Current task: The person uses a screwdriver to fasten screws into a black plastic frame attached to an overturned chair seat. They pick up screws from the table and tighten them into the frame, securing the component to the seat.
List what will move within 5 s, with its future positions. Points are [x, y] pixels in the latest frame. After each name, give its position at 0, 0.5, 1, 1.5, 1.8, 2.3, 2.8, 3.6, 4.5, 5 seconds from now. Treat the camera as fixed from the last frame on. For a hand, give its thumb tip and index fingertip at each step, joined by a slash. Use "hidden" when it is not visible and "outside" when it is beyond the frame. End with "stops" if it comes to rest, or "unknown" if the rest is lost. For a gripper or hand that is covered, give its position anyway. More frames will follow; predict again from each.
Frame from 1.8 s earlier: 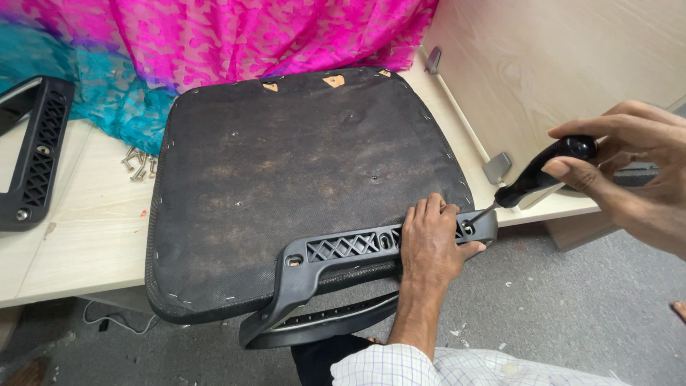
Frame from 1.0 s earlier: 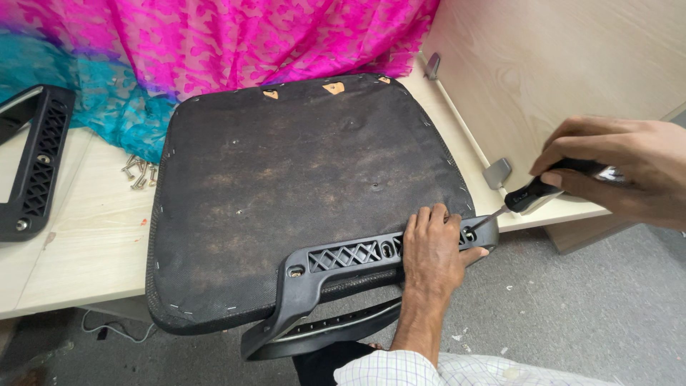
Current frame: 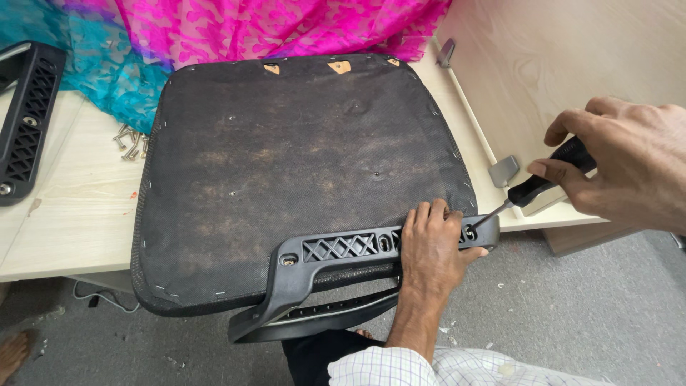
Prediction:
black-handled screwdriver: [536, 184] [542, 191] [540, 193] [544, 193] [570, 181] [404, 201] [306, 222] [281, 245] [335, 228] [385, 220]
left hand: [485, 255]/[459, 222] [485, 259]/[459, 215] [480, 255]/[461, 218] [462, 263]/[439, 214] [389, 287]/[361, 234] [375, 285]/[341, 242] [257, 248]/[244, 237] [145, 226]/[127, 213] [131, 208]/[129, 203] [226, 221]/[228, 212]
right hand: [536, 169]/[562, 142] [563, 195]/[560, 167] [551, 206]/[544, 172] [554, 187]/[564, 168] [603, 146]/[612, 139] [448, 205]/[440, 208] [322, 236]/[311, 235] [259, 262]/[269, 263] [313, 242]/[324, 240] [345, 244]/[356, 233]

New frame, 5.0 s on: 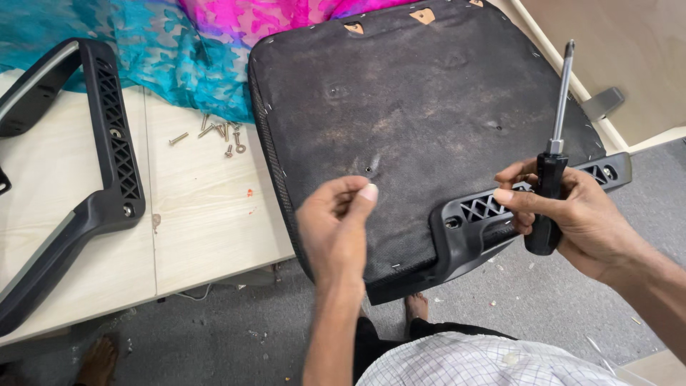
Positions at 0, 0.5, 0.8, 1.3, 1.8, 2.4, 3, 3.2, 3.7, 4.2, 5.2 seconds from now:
black-handled screwdriver: [552, 166] [506, 193] [519, 188] [505, 187] [502, 195] [469, 198] [451, 201] [453, 205] [498, 188] [564, 177] [542, 176]
silver screw: hidden hidden hidden [469, 209] [466, 218] [448, 228] stops
left hand: [373, 191]/[368, 182] [469, 214]/[467, 206] [479, 264]/[422, 205] [473, 272]/[434, 205] [465, 271]/[434, 206] [461, 270]/[436, 209] [462, 272]/[435, 213] [464, 273]/[435, 214] [459, 241]/[440, 214] [457, 238]/[443, 225] [454, 239]/[444, 223]
right hand: [504, 198]/[501, 186] [477, 220]/[464, 217] [492, 210]/[479, 209] [489, 204]/[480, 210] [483, 220]/[478, 221] [455, 228]/[461, 231] [439, 233]/[456, 232] [443, 231]/[454, 223] [518, 226]/[507, 180] [601, 175]/[604, 116] [575, 193]/[573, 111]

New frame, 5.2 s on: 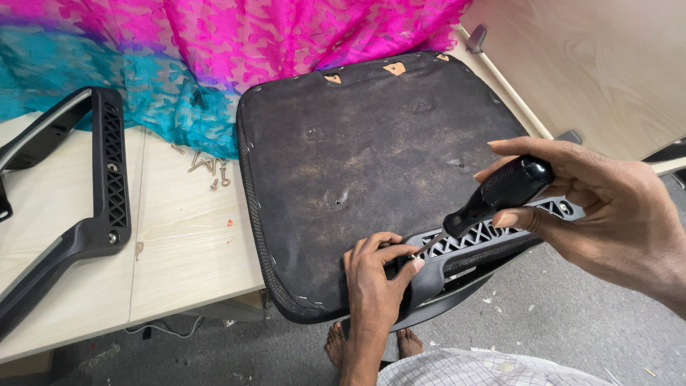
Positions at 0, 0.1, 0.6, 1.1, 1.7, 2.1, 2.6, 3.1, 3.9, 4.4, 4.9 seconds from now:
black-handled screwdriver: [479, 207] [480, 208] [477, 212] [473, 210] [464, 215] [463, 212] [460, 221] [459, 224] [459, 212] [457, 225] [458, 231]
right hand: [508, 222]/[497, 152] [505, 223]/[493, 151] [503, 231]/[497, 161] [499, 230]/[496, 159] [485, 248]/[474, 167] [489, 228]/[474, 171] [489, 239]/[474, 189] [498, 238]/[472, 202] [497, 228]/[455, 186] [486, 252]/[461, 198] [496, 254]/[467, 198]

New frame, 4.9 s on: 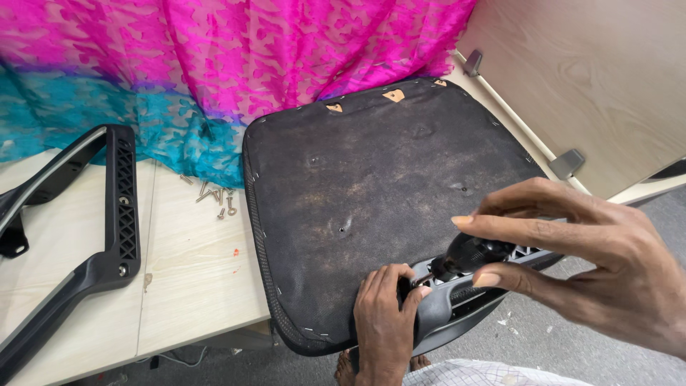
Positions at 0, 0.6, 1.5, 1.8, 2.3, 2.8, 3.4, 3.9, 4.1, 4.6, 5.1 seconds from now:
black-handled screwdriver: [457, 259] [454, 254] [452, 260] [453, 256] [452, 263] [447, 264] [445, 264] [446, 245] [450, 250] [453, 253] [457, 256]
left hand: [429, 290]/[413, 274] [427, 283]/[421, 278] [425, 284]/[413, 280] [418, 282]/[415, 278] [409, 276]/[416, 277] [431, 285]/[417, 279] [428, 283]/[414, 277] [436, 293]/[411, 273] [434, 291]/[413, 276] [429, 287]/[418, 278] [429, 288]/[419, 276]
right hand: [496, 281]/[463, 227] [485, 286]/[461, 223] [488, 284]/[451, 229] [480, 284]/[455, 224] [477, 289]/[459, 239] [481, 284]/[459, 238] [480, 288]/[460, 241] [495, 249]/[456, 196] [483, 254]/[460, 208] [479, 262]/[468, 219] [495, 265]/[476, 227]

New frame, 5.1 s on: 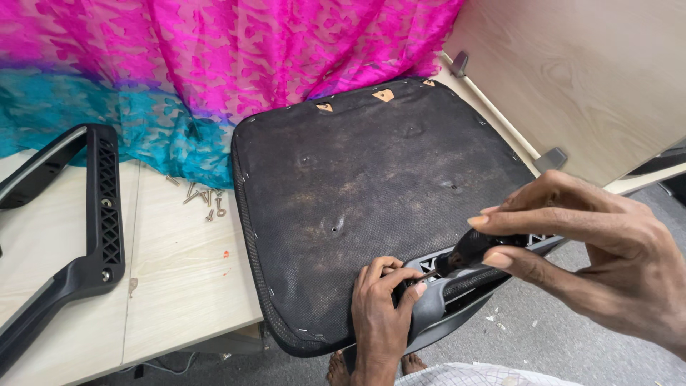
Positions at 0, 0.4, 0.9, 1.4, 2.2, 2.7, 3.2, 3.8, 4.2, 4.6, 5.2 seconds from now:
black-handled screwdriver: [461, 255] [461, 257] [457, 254] [459, 254] [450, 256] [453, 252] [453, 261] [459, 251] [456, 248] stops
right hand: [498, 263]/[479, 226] [497, 273]/[481, 220] [501, 265]/[479, 236] [518, 256]/[474, 222] [488, 274]/[450, 232] [485, 272]/[460, 221] [487, 280]/[456, 235] [502, 259]/[481, 208] [502, 248]/[472, 212] [491, 241]/[464, 208] [504, 247]/[472, 215]

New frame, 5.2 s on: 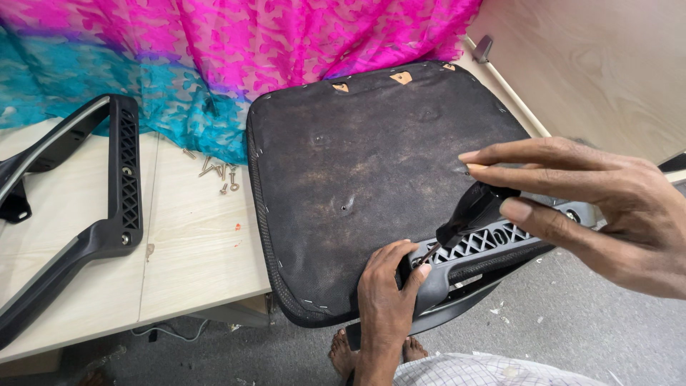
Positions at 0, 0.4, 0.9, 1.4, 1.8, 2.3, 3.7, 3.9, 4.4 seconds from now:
right hand: [513, 223]/[482, 191] [516, 222]/[484, 186] [529, 214]/[497, 187] [514, 236]/[487, 209] [508, 231]/[481, 187] [525, 221]/[483, 194] [508, 214]/[485, 186] [516, 216]/[483, 184] [511, 207]/[487, 183]

